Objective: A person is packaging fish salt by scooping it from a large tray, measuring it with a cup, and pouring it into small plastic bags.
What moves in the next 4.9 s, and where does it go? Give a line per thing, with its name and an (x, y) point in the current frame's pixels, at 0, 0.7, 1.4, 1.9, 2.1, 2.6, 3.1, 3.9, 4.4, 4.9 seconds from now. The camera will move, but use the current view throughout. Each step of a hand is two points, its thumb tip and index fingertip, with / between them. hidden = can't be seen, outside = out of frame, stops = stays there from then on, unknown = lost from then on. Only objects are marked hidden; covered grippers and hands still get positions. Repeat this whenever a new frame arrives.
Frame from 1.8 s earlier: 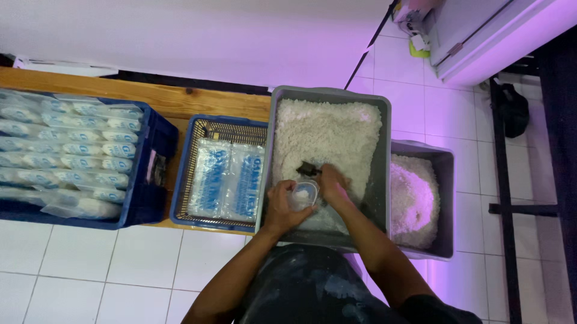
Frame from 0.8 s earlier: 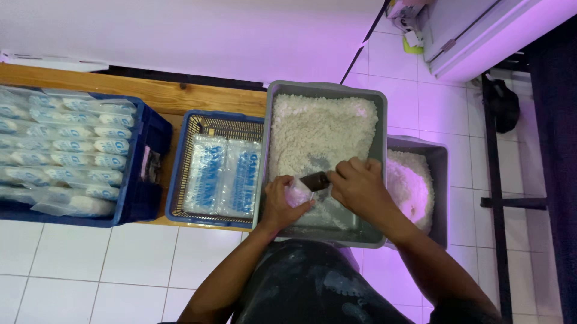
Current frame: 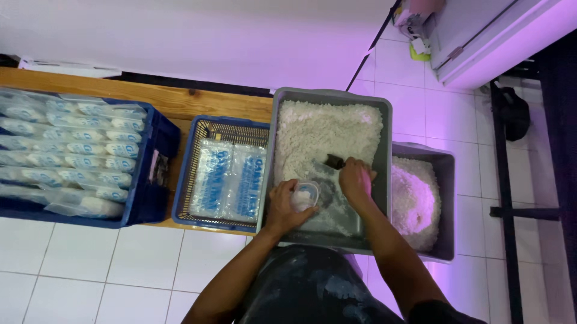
small dark scoop: (336, 163) (337, 164) (327, 181) (322, 169) (309, 165) (335, 164) (322, 189) (313, 154) (329, 158) (330, 185)
right hand: (345, 171)/(349, 170) (353, 167)/(351, 160) (349, 185)/(346, 179) (331, 177)/(335, 174) (316, 178)/(320, 169) (351, 170)/(350, 162) (344, 191)/(337, 187) (324, 163)/(325, 163) (342, 165)/(343, 161) (349, 185)/(346, 178)

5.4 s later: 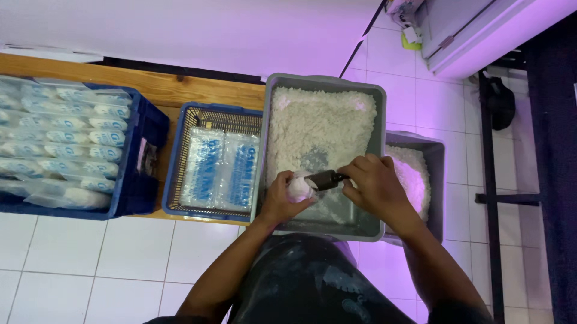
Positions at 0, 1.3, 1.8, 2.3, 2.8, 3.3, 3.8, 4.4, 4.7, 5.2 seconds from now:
clear plastic salt bag with blue print: (299, 188) (298, 187) (296, 190) (302, 187) (317, 163) (307, 162) (307, 165) (306, 172) (308, 176) (307, 184)
small dark scoop: (325, 180) (342, 192) (331, 191) hidden hidden hidden hidden hidden hidden (336, 188)
left hand: (313, 200)/(291, 174) (308, 199)/(290, 178) (308, 202)/(289, 174) (309, 203)/(308, 155) (322, 185)/(316, 144) (314, 154)/(310, 147) (316, 177)/(307, 156) (313, 178)/(308, 163) (316, 168)/(312, 156) (308, 158)/(310, 159)
right hand: (347, 181)/(343, 176) (352, 197)/(353, 207) (333, 207)/(343, 207) (308, 225)/(307, 165) (313, 193)/(322, 162) (302, 201)/(302, 184) (301, 189)/(302, 182) (298, 191)/(298, 184) (301, 195)/(300, 189) (300, 190)/(299, 196)

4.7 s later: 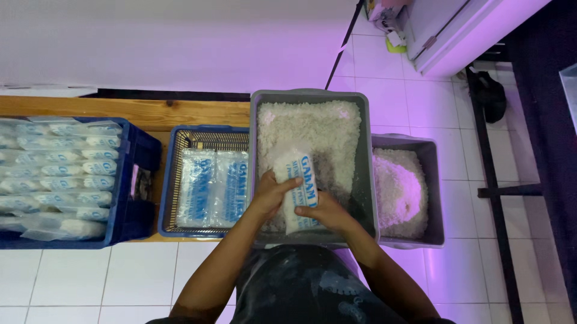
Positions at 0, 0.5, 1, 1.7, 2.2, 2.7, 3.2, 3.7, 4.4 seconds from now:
left hand: (305, 181)/(301, 169) (299, 171)/(301, 171) (298, 175)/(299, 174) (300, 176)/(298, 172) (299, 176)/(296, 171) (309, 190)/(302, 164) (304, 197)/(301, 184) (304, 203)/(299, 182) (297, 206)/(296, 189)
right hand: (293, 208)/(292, 202) (292, 204)/(292, 210) (291, 204)/(292, 210) (291, 204)/(292, 211) (292, 205)/(291, 211) (299, 216)/(298, 199) (293, 211)/(292, 201) (303, 178)/(305, 163) (322, 141)/(328, 145)

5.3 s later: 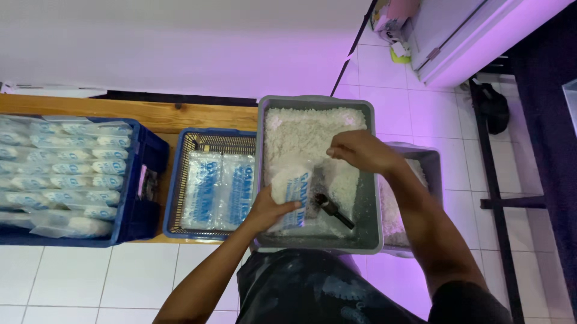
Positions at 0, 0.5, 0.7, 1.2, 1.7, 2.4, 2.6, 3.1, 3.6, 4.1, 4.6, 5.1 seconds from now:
clear plastic salt bag with blue print: (292, 193) (304, 201) (303, 203) (305, 204) (299, 205) (282, 208) (270, 209) (279, 203) (299, 202) (302, 202) (301, 205) (297, 207)
left hand: (299, 208)/(295, 188) (311, 216)/(308, 195) (310, 220)/(308, 200) (312, 221)/(308, 200) (307, 222)/(304, 200) (290, 226)/(288, 206) (280, 226)/(279, 206) (288, 221)/(288, 201) (305, 216)/(302, 196) (307, 218)/(302, 195) (308, 219)/(304, 200) (306, 222)/(301, 201)
right hand: (329, 151)/(329, 152) (300, 191)/(302, 179) (310, 184)/(308, 181) (322, 185)/(324, 180) (313, 185)/(312, 183) (304, 185)/(304, 183) (292, 184)/(292, 184) (295, 184)/(299, 181) (306, 183)/(308, 179) (311, 187)/(317, 184) (301, 188)/(307, 183) (300, 189)/(305, 187)

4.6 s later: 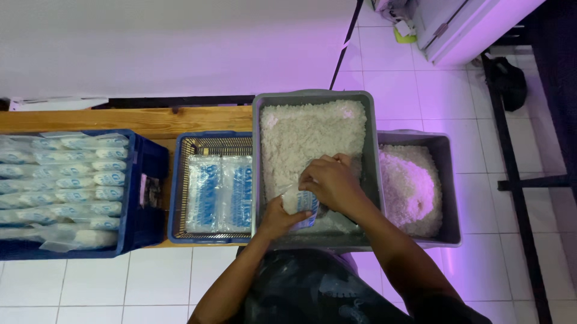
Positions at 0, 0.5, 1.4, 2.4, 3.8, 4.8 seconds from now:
right hand: (298, 188)/(304, 182) (298, 188)/(303, 186) (288, 195)/(293, 186) (293, 196)/(296, 190) (303, 191)/(308, 186) (319, 183)/(318, 180)

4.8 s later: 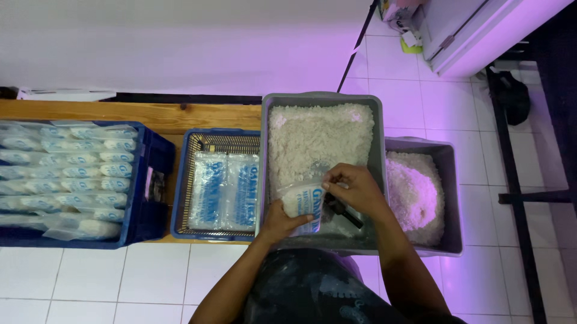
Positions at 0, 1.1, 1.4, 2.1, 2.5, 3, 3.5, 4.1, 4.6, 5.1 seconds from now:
clear plastic salt bag with blue print: (303, 204) (300, 208) (300, 210) (292, 217) (236, 201) (164, 195) (148, 191) (63, 182) outside outside
left hand: (313, 222)/(309, 201) (310, 225)/(306, 203) (308, 225)/(305, 205) (305, 225)/(304, 206) (256, 212)/(258, 198) (160, 171)/(171, 179) (142, 176)/(155, 169) (62, 201)/(77, 173) outside outside
right hand: (325, 184)/(325, 181) (318, 190)/(318, 189) (305, 197)/(303, 185) (282, 196)/(285, 198) (242, 168)/(248, 146) (164, 219)/(170, 211) (147, 226)/(157, 209) (41, 211)/(56, 201) outside outside/(11, 212)

